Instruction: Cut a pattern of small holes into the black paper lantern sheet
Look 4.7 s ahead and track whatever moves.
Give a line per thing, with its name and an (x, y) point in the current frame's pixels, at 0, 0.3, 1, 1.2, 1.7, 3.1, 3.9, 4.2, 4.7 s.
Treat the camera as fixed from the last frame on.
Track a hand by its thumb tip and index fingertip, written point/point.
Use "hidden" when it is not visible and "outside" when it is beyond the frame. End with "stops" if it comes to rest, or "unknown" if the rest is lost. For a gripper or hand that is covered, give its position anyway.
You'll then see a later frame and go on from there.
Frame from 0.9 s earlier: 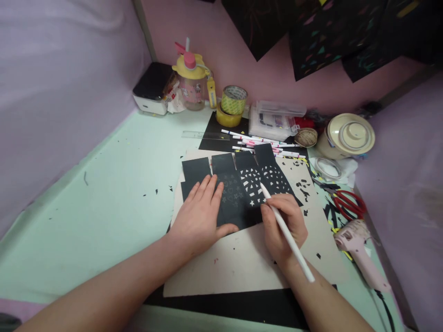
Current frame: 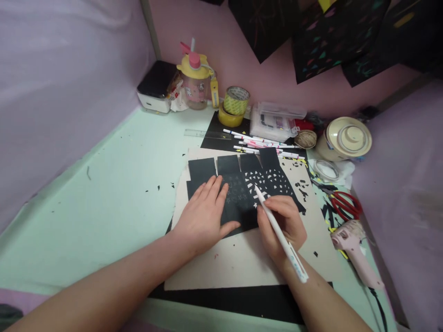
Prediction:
white pen: (280, 234) (278, 220) stops
left hand: (239, 222)/(228, 186) (239, 225)/(231, 187) (242, 228)/(230, 187) stops
right hand: (260, 210)/(264, 205) (248, 210)/(250, 214) (248, 209)/(253, 219) stops

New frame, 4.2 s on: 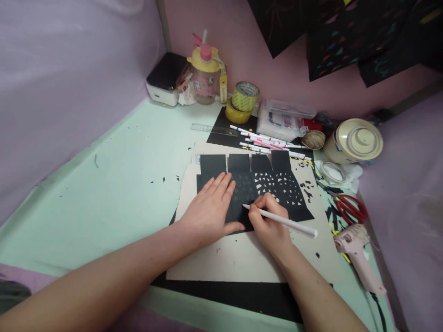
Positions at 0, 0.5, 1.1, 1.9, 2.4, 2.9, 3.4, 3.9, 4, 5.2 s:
white pen: (280, 219) (280, 219) (278, 219) (281, 220) (304, 226) (305, 233) (276, 222) (300, 233) (294, 228) (278, 221)
right hand: (252, 206)/(260, 215) (252, 206)/(259, 216) (249, 208)/(256, 217) (252, 209)/(262, 217) (271, 204)/(278, 215) (270, 209)/(276, 217) (248, 209)/(254, 219) (264, 210)/(272, 220) (260, 211)/(269, 221) (250, 208)/(256, 217)

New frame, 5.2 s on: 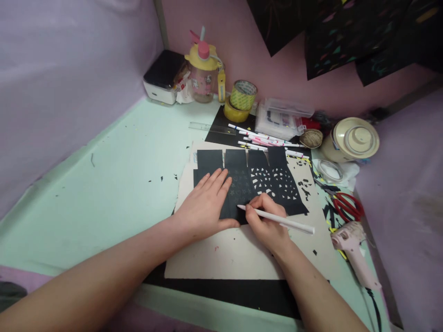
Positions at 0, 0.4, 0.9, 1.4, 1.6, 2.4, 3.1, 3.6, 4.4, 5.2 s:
white pen: (276, 219) (275, 219) (276, 218) (278, 218) (279, 219) (277, 219) (276, 220) (275, 220) (286, 211) (287, 197)
right hand: (248, 206)/(254, 215) (248, 208)/(256, 219) (248, 205)/(254, 214) (250, 208)/(260, 218) (250, 207)/(259, 217) (250, 207)/(257, 215) (248, 209)/(256, 219) (248, 209)/(256, 219) (270, 191)/(268, 185) (268, 198)/(264, 197)

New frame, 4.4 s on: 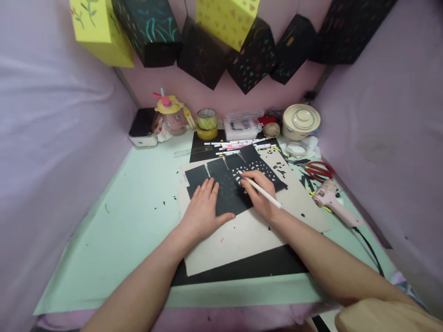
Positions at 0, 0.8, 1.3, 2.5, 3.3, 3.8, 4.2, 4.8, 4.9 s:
white pen: (261, 190) (257, 178) (252, 182) (252, 185) stops
right hand: (245, 180)/(241, 177) (247, 186)/(244, 187) (243, 194)/(243, 196) (242, 194)/(244, 197) (241, 196)/(243, 198) (242, 193)/(244, 195) (243, 196)/(245, 198) stops

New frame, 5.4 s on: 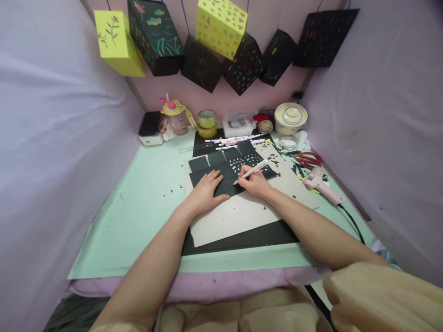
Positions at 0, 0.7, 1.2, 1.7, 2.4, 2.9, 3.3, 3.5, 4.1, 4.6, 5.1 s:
pink craft knife pen: (230, 142) (230, 142) (230, 142) (230, 142) (230, 142) (229, 141) (246, 147) (243, 155) (213, 176) (208, 174) (209, 174)
black paper lantern sheet with cut holes: (229, 170) (229, 170) (229, 170) (229, 170) (232, 181) stops
right hand: (241, 178)/(244, 180) (252, 164)/(244, 158) (261, 160)/(257, 152) (310, 144)/(307, 140) (251, 137)/(248, 136) (236, 139)/(234, 138) (240, 144)/(240, 146) (237, 153)/(235, 153) (218, 197)/(211, 165) stops

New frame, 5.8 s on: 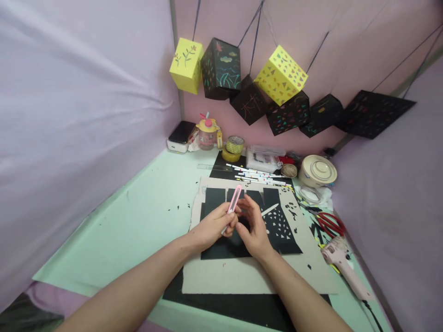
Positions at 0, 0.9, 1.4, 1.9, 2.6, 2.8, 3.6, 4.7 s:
white pen: (269, 209) (262, 214) (259, 216) (253, 175) hidden hidden hidden hidden
pink craft knife pen: (233, 207) (262, 207) (270, 215) (270, 183) (261, 201) (262, 196) (263, 209) (258, 213)
left hand: (240, 213)/(238, 212) (246, 235)/(250, 234) (235, 228)/(237, 218) (235, 231)/(237, 221) (234, 237)/(233, 216) (234, 234)/(235, 212) (234, 230)/(240, 210) (235, 229)/(238, 208)
right hand: (237, 221)/(244, 196) (261, 204)/(261, 193) (271, 214)/(261, 210) (269, 180)/(263, 176) (247, 195)/(245, 191) (244, 195)/(245, 199) (248, 203)/(248, 206) (245, 205)/(243, 208)

